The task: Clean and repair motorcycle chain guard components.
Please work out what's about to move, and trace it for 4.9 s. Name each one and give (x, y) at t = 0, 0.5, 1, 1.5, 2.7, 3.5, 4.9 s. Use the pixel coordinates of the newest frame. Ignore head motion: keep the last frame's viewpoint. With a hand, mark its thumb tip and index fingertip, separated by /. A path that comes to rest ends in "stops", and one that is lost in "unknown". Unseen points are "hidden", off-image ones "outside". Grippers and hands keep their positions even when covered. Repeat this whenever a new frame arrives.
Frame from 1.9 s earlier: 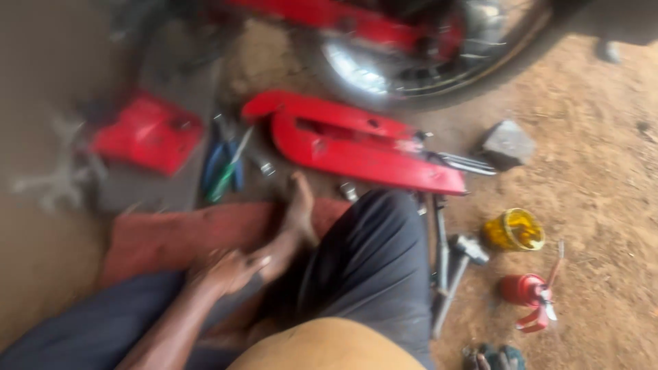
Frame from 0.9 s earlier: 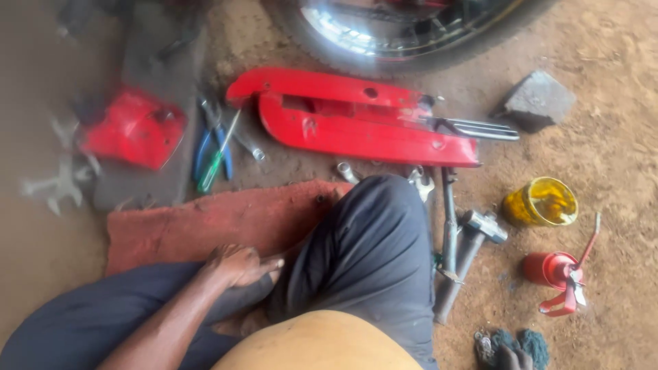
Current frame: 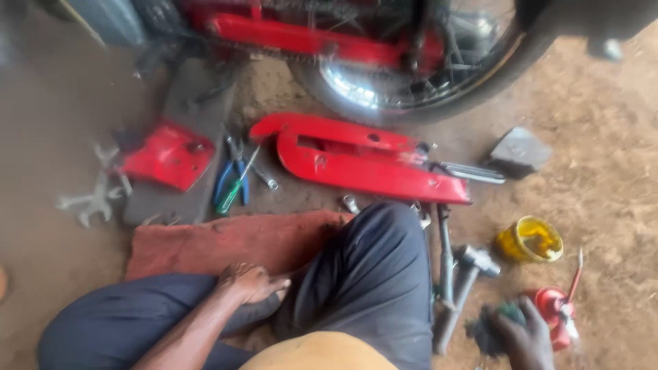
dark blue-green cleaning rag: (496, 326) (457, 307) (455, 293) (473, 233) (237, 173) (337, 151) (368, 159)
left hand: (282, 288)/(257, 297) (284, 280)/(255, 286) (287, 273)/(256, 275) (288, 266)/(261, 264) (219, 184)/(258, 192) (339, 126)/(327, 124) (268, 176)/(266, 182)
right hand: (486, 314)/(490, 304) (458, 283)/(463, 275) (463, 278)/(464, 263) (482, 215)/(486, 205) (232, 151)/(232, 143) (343, 138)/(340, 127) (365, 164)/(365, 168)

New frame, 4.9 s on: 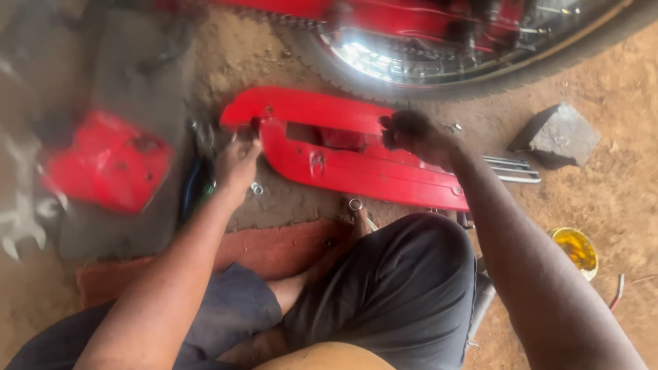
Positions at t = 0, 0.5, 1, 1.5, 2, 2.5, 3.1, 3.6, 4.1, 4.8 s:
dark blue-green cleaning rag: (397, 132) (385, 158) (396, 148) (344, 148) (401, 93) (238, 145) (307, 160) (269, 147) (242, 113) (282, 136)
red J-shaped chain guard half: (358, 176) (359, 169) (346, 163) (278, 157) (276, 137) (325, 129) (232, 117) (203, 142) (188, 134) (205, 138)
left hand: (260, 143)/(258, 148) (253, 162)/(253, 167) (198, 137)/(214, 148) (23, 120)/(121, 76) (81, 15)/(140, 2) outside outside (42, 46)/(129, 39) (30, 36)/(91, 6) outside/(51, 10)
right hand: (392, 139)/(391, 143) (392, 163)/(379, 154) (401, 156)/(386, 138) (348, 155)/(328, 142) (388, 114)/(381, 75) (261, 178)/(260, 99) (309, 160)/(325, 101) (279, 159)/(306, 109) (246, 123)/(243, 77) (287, 147)/(292, 109)

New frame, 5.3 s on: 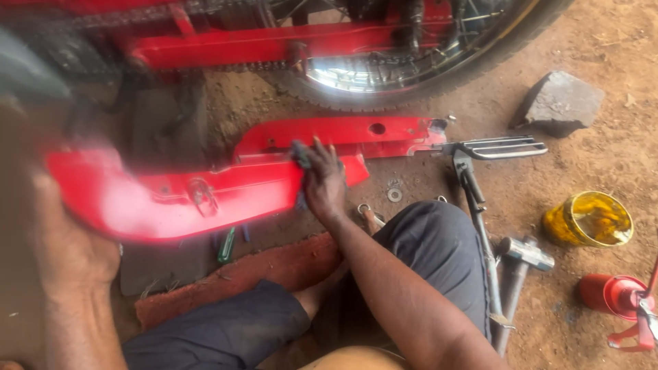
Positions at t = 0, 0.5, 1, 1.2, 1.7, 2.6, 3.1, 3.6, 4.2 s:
dark blue-green cleaning rag: (302, 156) (326, 157) (332, 150) (322, 156) (375, 158) (194, 211) (137, 202) (115, 6) (291, 173)
red J-shaped chain guard half: (209, 199) (206, 203) (207, 200) (212, 202) (235, 200) (239, 192) (246, 201) (219, 199) (218, 200)
left hand: (40, 184)/(79, 162) (49, 187)/(77, 160) (48, 188)/(80, 163) (55, 186)/(86, 160) (88, 186)/(115, 164) (52, 177)/(85, 155) (64, 177)/(102, 152) (69, 173)/(115, 160) (48, 146)/(74, 118)
right hand: (304, 167)/(295, 149) (330, 171)/(326, 151) (345, 143)/(329, 137) (328, 157)/(322, 144) (366, 159)/(366, 156) (210, 247)/(176, 212) (177, 215)/(123, 185) (97, 7)/outside (281, 198)/(295, 164)

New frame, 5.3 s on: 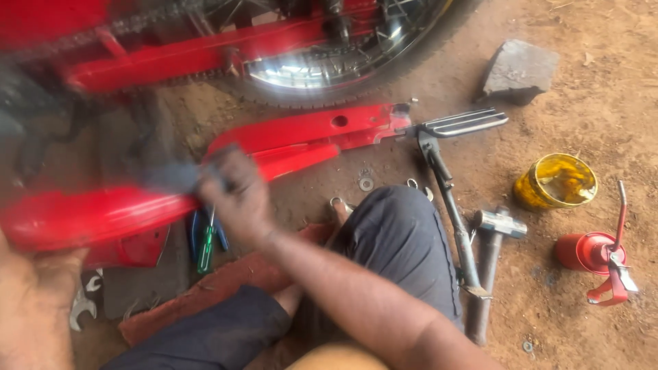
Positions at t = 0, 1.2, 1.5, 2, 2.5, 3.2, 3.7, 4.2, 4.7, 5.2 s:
dark blue-green cleaning rag: (183, 177) (224, 18) outside outside outside outside outside outside outside outside
red J-shaped chain guard half: (154, 203) (241, 129) (250, 96) (261, 94) (269, 101) (286, 70) (277, 118) (296, 87) (275, 129) (299, 68)
left hand: outside/(19, 197) (97, 8)/(152, 23) outside/(155, 2) outside/(167, 15) outside outside/(204, 4) outside outside outside outside
right hand: (210, 174)/(220, 174) (241, 46)/outside (231, 5)/outside outside (304, 20)/outside outside (254, 54)/(215, 10) outside (276, 26)/outside outside

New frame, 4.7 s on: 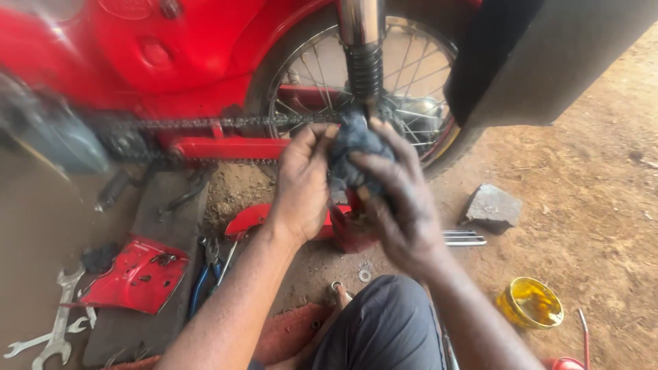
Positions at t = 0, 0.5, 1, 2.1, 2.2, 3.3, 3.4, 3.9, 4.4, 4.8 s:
dark blue-green cleaning rag: (357, 152) (422, 141) (418, 133) (354, 139) (368, 151) (304, 220) (309, 180) (273, 174) (226, 174) (309, 244)
red J-shaped chain guard half: (352, 221) (371, 188) (381, 182) (319, 226) (318, 225) (296, 247) (303, 234) (289, 245) (308, 218) (289, 222)
left hand: (332, 134)/(345, 138) (335, 124)/(345, 132) (326, 100)/(333, 115) (304, 95)/(302, 115) (298, 94)/(288, 108) (267, 104)/(264, 108) (266, 100)/(266, 107) (257, 103)/(254, 112) (247, 101)/(251, 109) (241, 113)/(232, 109)
right hand: (381, 171)/(379, 140) (417, 156)/(417, 127) (391, 166)/(404, 117) (370, 126)/(364, 119) (377, 143)/(367, 137) (303, 231)/(294, 203) (302, 183)/(306, 160) (281, 189)/(277, 170) (235, 171)/(239, 156) (324, 218)/(316, 212)

